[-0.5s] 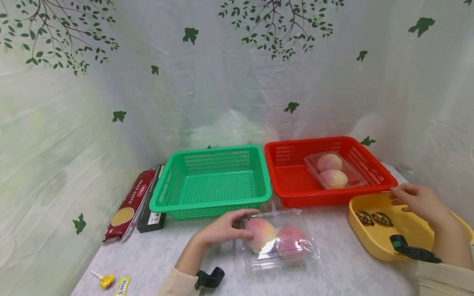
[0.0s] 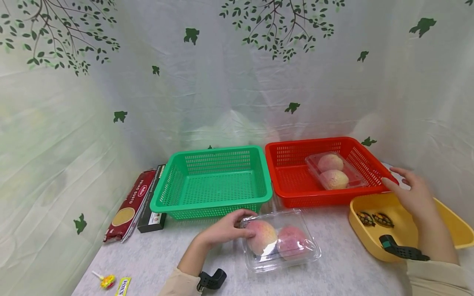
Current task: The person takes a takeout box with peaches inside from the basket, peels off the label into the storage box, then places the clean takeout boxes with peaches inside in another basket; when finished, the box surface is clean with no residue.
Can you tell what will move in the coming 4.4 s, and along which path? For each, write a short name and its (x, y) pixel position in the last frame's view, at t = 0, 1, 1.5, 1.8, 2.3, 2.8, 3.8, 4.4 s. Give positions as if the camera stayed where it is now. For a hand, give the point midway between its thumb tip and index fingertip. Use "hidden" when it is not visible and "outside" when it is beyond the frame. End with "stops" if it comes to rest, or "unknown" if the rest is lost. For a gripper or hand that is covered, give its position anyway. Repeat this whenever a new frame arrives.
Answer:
clear plastic takeout box with two peaches: (281, 240) (283, 250) (283, 254) (286, 256) (288, 224) (293, 176) (303, 167) (304, 168)
left hand: (250, 224) (258, 226) (262, 230) (263, 234) (258, 206) (263, 165) (292, 156) (291, 161)

